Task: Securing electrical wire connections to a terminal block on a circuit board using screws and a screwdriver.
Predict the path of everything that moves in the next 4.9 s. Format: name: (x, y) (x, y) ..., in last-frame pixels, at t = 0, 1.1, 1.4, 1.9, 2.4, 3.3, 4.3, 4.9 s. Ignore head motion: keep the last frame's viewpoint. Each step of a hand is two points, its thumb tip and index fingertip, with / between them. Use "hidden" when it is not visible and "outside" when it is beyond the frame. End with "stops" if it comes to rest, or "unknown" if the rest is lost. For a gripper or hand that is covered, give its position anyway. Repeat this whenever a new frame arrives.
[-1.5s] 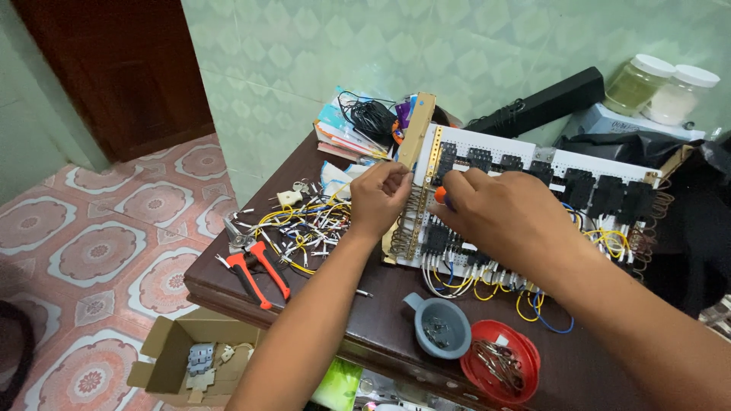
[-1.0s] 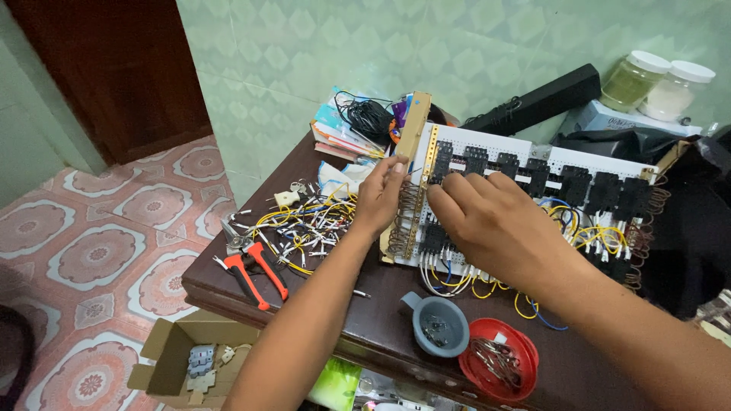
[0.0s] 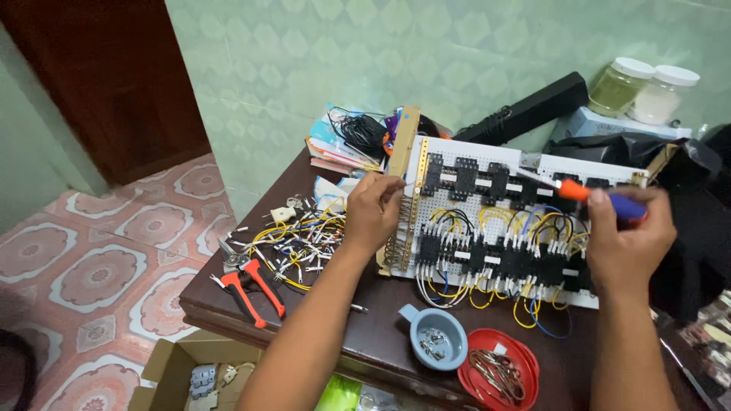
orange and blue screwdriver: (577, 192) (581, 201) (539, 215) (467, 217) (454, 211) hidden hidden hidden
left hand: (399, 191)/(404, 184) (399, 193)/(400, 178) (399, 189)/(396, 180) (398, 196)/(389, 183) (400, 197)/(391, 183) (395, 200)/(389, 187) (396, 191)/(385, 171) (396, 192)/(384, 168)
right hand: (600, 192)/(615, 196) (605, 203)/(617, 206) (560, 220)/(576, 213) (473, 227)/(488, 217) (457, 221)/(468, 210) (410, 224)/(409, 207) (415, 204)/(417, 200) (415, 200)/(415, 198)

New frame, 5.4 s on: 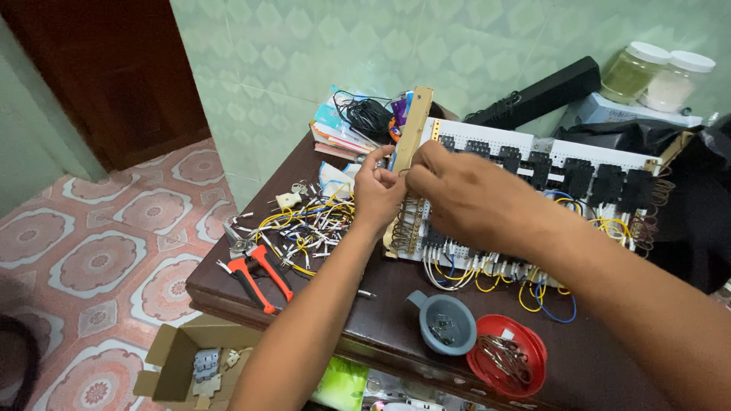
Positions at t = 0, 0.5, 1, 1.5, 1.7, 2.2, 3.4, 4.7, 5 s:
right hand: (433, 191)/(416, 189) (417, 189)/(411, 183) (417, 189)/(428, 186) (428, 194)/(437, 176) (453, 183)/(436, 179) (425, 195)/(438, 180) (423, 206)/(447, 185) (459, 197)/(434, 185) (458, 192)/(438, 187)

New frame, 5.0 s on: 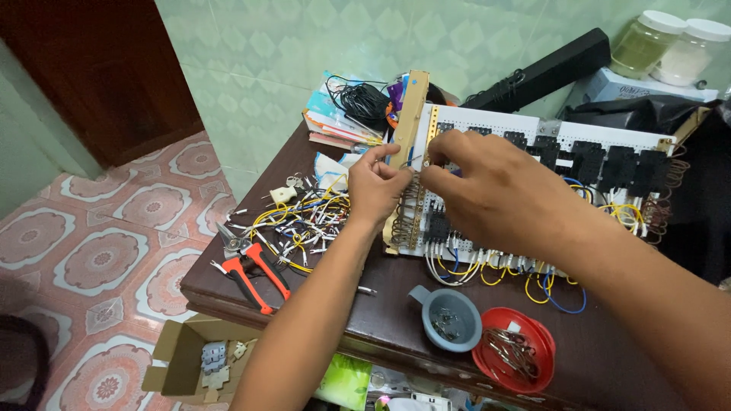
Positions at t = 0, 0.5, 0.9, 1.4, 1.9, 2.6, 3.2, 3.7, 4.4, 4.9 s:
orange and blue screwdriver: hidden (448, 169) (447, 171) (451, 173) hidden hidden (437, 183) hidden hidden hidden
left hand: (409, 169)/(399, 148) (409, 168)/(401, 153) (408, 171)/(401, 153) (410, 171)/(402, 154) (409, 168)/(401, 151) (409, 169)/(401, 151) (409, 170)/(401, 152) (409, 170)/(400, 153) (404, 176)/(412, 170) (405, 171)/(406, 172)
right hand: (459, 185)/(438, 180) (432, 197)/(443, 180) (461, 192)/(425, 178) (458, 186)/(443, 184) (462, 194)/(446, 186) (458, 194)/(445, 178) (436, 191)/(457, 183) (455, 185)/(461, 190) (440, 204)/(455, 184) (447, 188)/(440, 184)

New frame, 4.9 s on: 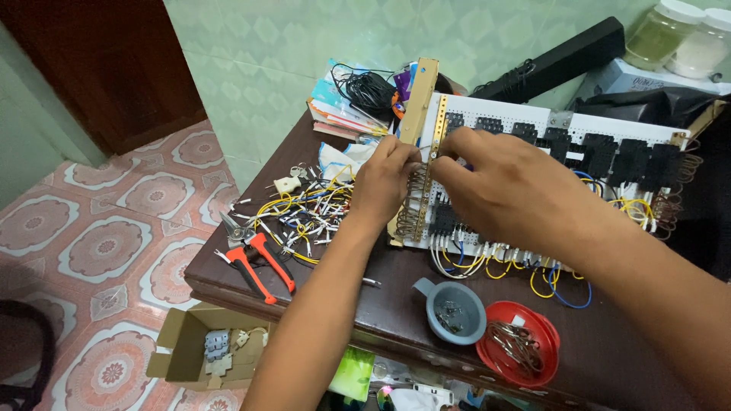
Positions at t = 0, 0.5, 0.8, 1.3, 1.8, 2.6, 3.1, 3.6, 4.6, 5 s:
left hand: (413, 161)/(414, 162) (410, 163)/(415, 160) (401, 171)/(417, 158) (405, 168)/(419, 157) (395, 176)/(419, 157) (395, 174)/(417, 160) (398, 168)/(418, 159) (415, 157)/(419, 158) (405, 164)/(418, 158) (404, 167)/(418, 158)
right hand: (457, 178)/(450, 174) (471, 188)/(459, 176) (442, 188)/(452, 171) (464, 184)/(455, 173) (471, 186)/(458, 176) (463, 196)/(458, 166) (458, 180)/(461, 175) (470, 180)/(459, 177) (443, 191)/(450, 173) (479, 181)/(454, 175)

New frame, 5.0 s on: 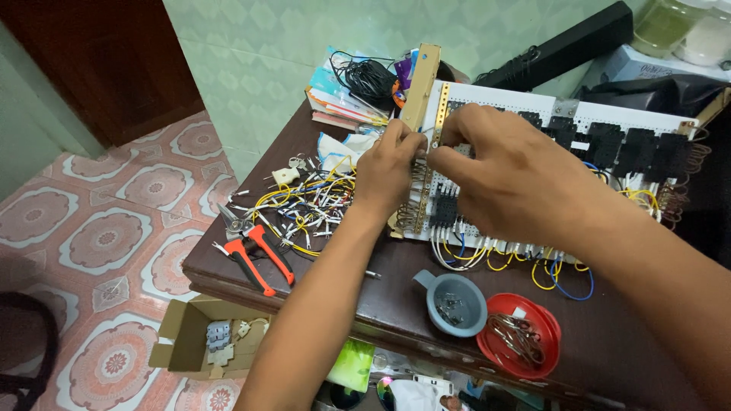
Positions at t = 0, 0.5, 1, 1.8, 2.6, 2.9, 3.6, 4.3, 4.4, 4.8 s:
right hand: (481, 171)/(455, 165) (481, 177)/(438, 162) (471, 171)/(451, 165) (468, 178)/(448, 151) (466, 175)/(457, 158) (438, 182)/(453, 158) (479, 170)/(457, 164) (441, 179)/(464, 157) (446, 178)/(458, 156) (472, 183)/(458, 173)

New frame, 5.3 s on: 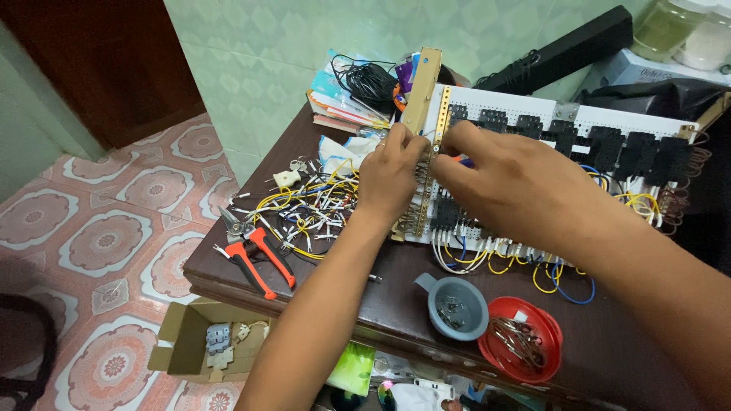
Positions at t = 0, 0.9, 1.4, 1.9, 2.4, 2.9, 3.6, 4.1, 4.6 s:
orange and blue screwdriver: (459, 160) (460, 159) (461, 159) (456, 162) (453, 164) (451, 165) (448, 167) (480, 161) (516, 153)
left hand: (409, 157)/(417, 153) (412, 155)/(421, 155) (412, 157)/(423, 152) (409, 155)/(422, 152) (411, 156)/(421, 153) (416, 153)/(420, 155) (425, 154)/(417, 130) (426, 156)/(414, 118) (424, 149)/(418, 138)
right hand: (469, 177)/(462, 173) (455, 171)/(461, 167) (476, 175)/(444, 165) (460, 175)/(453, 163) (462, 168)/(456, 151) (453, 172)/(467, 166) (475, 168)/(471, 169) (467, 158)/(467, 175) (525, 155)/(549, 146)

